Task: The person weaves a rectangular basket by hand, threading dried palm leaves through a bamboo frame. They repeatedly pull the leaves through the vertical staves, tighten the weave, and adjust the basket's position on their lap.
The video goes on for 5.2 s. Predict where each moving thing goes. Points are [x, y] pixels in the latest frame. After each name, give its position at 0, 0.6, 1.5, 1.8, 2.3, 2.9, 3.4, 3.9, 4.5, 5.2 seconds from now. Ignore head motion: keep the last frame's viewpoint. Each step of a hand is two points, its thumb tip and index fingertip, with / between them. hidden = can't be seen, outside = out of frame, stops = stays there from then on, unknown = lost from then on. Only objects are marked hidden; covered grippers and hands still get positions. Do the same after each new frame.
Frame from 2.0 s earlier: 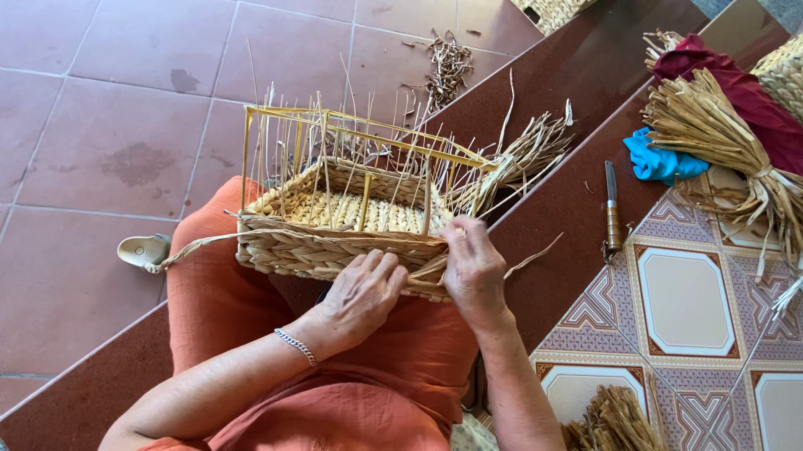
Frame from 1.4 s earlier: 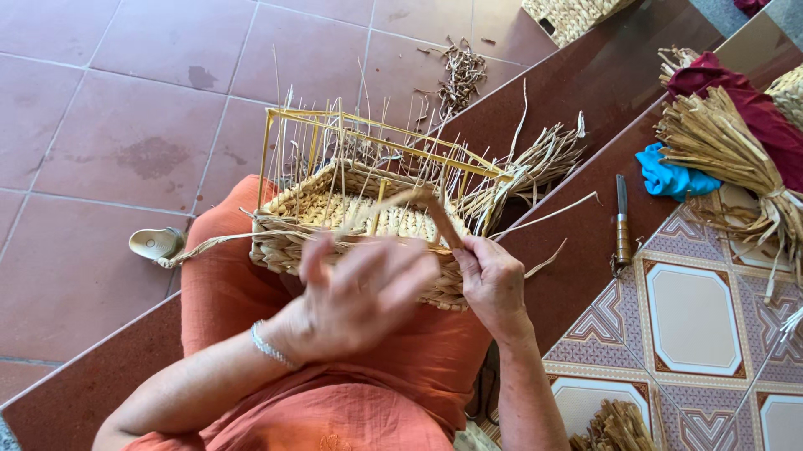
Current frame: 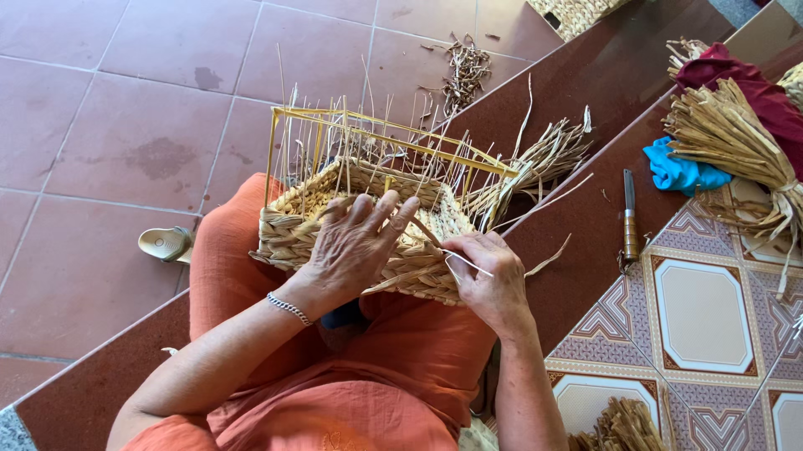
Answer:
dried palm leaf strand: [391, 283] [397, 277] [291, 276] [357, 291] [275, 292] [290, 170] [296, 264] [238, 206] [272, 254] [268, 266]
left hand: [393, 257]/[413, 200] [383, 257]/[386, 241] [382, 279]/[377, 269] [365, 237]/[358, 230] [385, 278]/[389, 258] [421, 281]/[432, 264] [448, 225]/[426, 214] [409, 262]/[423, 268] [381, 265]/[389, 248] [409, 294]/[403, 264]
right hand: [447, 255]/[444, 245] [436, 256]/[441, 236] [450, 235]/[458, 243] [444, 233]/[470, 229] [441, 238]/[437, 226] [447, 244]/[445, 237] [450, 247]/[444, 230] [440, 242]/[436, 233] [434, 233]/[438, 236] [428, 227]/[422, 223]

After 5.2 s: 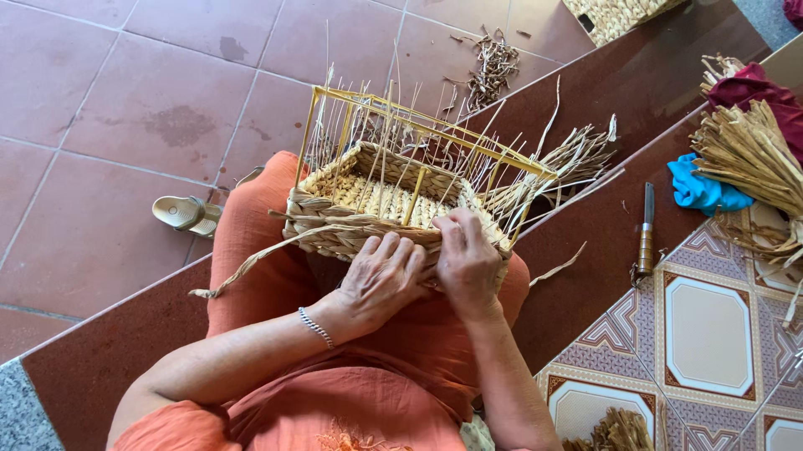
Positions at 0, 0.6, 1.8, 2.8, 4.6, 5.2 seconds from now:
rectangular woven basket with frame: [395, 213] [399, 212] [405, 213] [399, 219] [402, 209] [412, 212]
dried palm leaf strand: [282, 244] [280, 258] [329, 302] [309, 309] [309, 309] [357, 300]
dried palm leaf strand: hidden hidden hidden hidden outside [268, 189]
left hand: [420, 286]/[418, 256] [416, 243]/[425, 227] [398, 226]/[407, 200] [376, 226]/[367, 228] [42, 163]/[11, 142] [445, 237]/[444, 227]
right hand: [444, 221]/[439, 217] [443, 233]/[448, 226] [430, 243]/[437, 233] [510, 325]/[515, 327] [464, 247]/[471, 231] [446, 252]/[452, 249]

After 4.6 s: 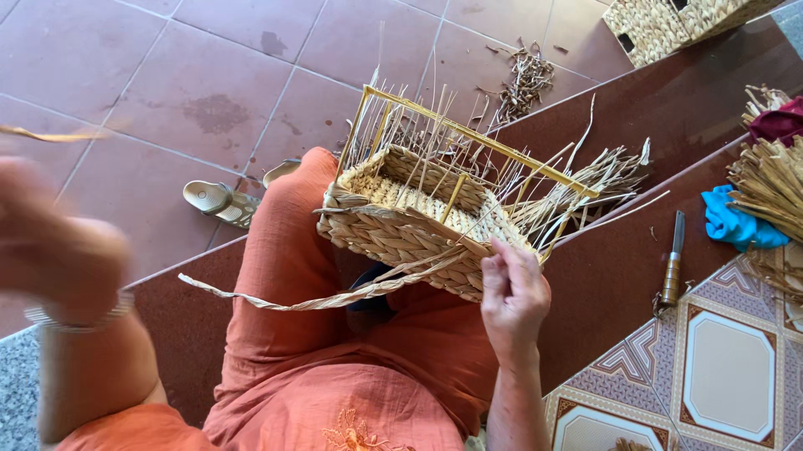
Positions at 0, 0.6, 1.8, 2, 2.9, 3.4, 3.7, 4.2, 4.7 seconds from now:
dried palm leaf strand: [320, 303] [372, 301] [313, 188] [317, 192] [319, 204] [313, 210] [312, 206] [352, 254] [336, 219]
dried palm leaf strand: [56, 135] [299, 184] [325, 210] [354, 129] [577, 185] [535, 194] [466, 195] [384, 166] [313, 180]
left hand: [98, 142]/[74, 120] [467, 247]/[467, 237] [425, 246]/[442, 211] [442, 276]/[460, 254] [429, 208]/[446, 189] [431, 240]/[427, 216] [379, 191]/[383, 196] [344, 173]/[348, 179] [340, 244]/[302, 235]
right hand: [485, 259]/[494, 244] [467, 263]/[473, 260] [447, 247]/[450, 231] [458, 235]/[466, 220] [446, 228]/[458, 216] [449, 233]/[456, 222] [453, 238]/[461, 222] [453, 241]/[456, 227] [431, 256]/[430, 224]

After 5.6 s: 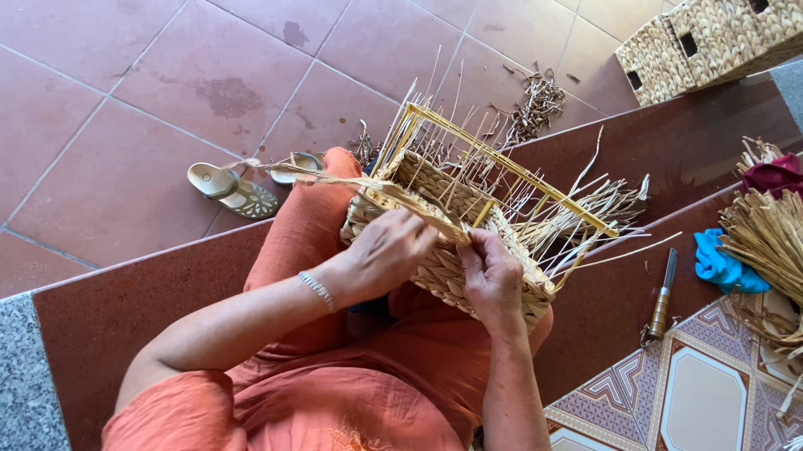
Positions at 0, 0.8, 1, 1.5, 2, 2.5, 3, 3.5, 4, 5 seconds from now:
dried palm leaf strand: [358, 183] [330, 211] [324, 194] [362, 297] [358, 293] [310, 194] [303, 193] [300, 218] [265, 266] [350, 272]
left hand: [419, 251]/[436, 228] [412, 253]/[403, 249] [423, 290]/[422, 276] [381, 252]/[393, 239] [382, 249]/[368, 211] [386, 247]/[394, 232] [406, 229]/[420, 203] [439, 217]/[440, 202] [417, 267]/[430, 239] [381, 209]/[356, 211]
right hand: [460, 245]/[460, 238] [452, 239]/[458, 225] [445, 235]/[444, 233] [447, 235]/[448, 233] [438, 228]/[487, 209] [447, 234]/[441, 216] [430, 245]/[434, 226] [443, 237]/[445, 219] [433, 233]/[431, 228] [561, 294]/[565, 291]

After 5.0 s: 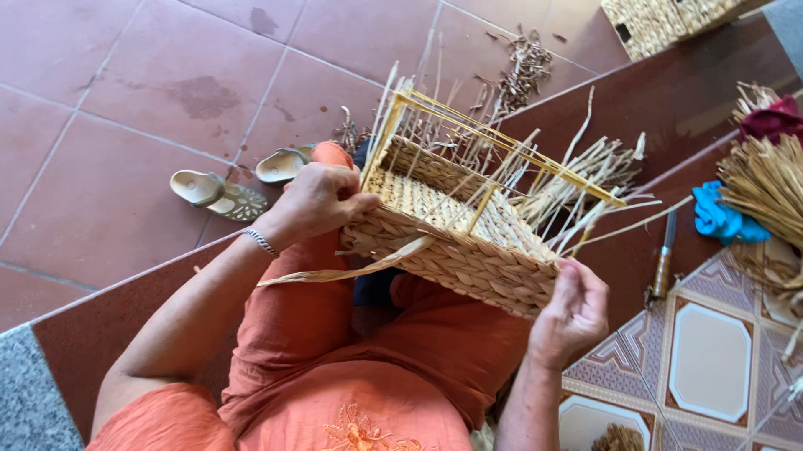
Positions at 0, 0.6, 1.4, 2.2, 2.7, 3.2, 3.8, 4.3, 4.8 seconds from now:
rectangular woven basket with frame: [452, 223] [449, 212] [455, 215] [461, 218] [467, 213] [469, 215] [476, 221] stops
dried palm leaf strand: [351, 273] [351, 273] [351, 273] [314, 273] [337, 268] [337, 268] hidden hidden hidden
dried palm leaf strand: hidden hidden hidden [516, 360] [349, 223] outside [319, 191] [308, 190] [290, 185]
left hand: [374, 201]/[348, 206] [356, 195]/[334, 192] [364, 200]/[342, 192] [433, 289]/[435, 268] [216, 140]/[242, 153] [178, 113]/[173, 99] [443, 240]/[436, 222] [391, 264]/[389, 239] [392, 197]/[402, 180]
right hand: [564, 267]/[567, 264] [571, 305]/[573, 299] [606, 431]/[617, 432] [518, 325]/[522, 315] [476, 254]/[475, 239] [446, 216]/[455, 200] [448, 240]/[456, 236] [444, 208]/[458, 189] [435, 222]/[434, 210]

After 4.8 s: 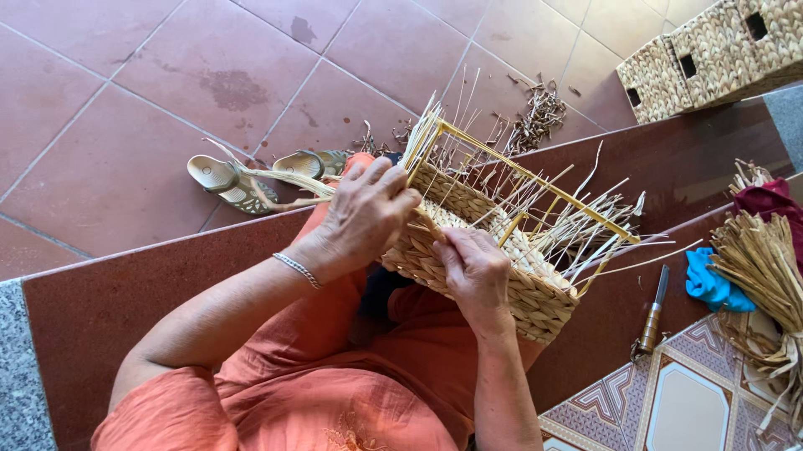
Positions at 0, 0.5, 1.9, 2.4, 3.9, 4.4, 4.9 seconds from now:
dried palm leaf strand: [307, 183] [361, 174] [292, 194] [363, 203] [358, 159] [414, 127] [420, 129]
left hand: [404, 210]/[417, 195] [440, 202]/[441, 189] [380, 232]/[377, 225] [373, 252]/[370, 230] [397, 211]/[407, 215] [393, 256]/[401, 236] [410, 280]/[427, 262]
right hand: [440, 242]/[441, 230] [450, 235]/[446, 222] [427, 221]/[435, 222] [431, 218]/[455, 208] [432, 220]/[429, 206] [437, 231]/[437, 215] [435, 224]/[439, 216]

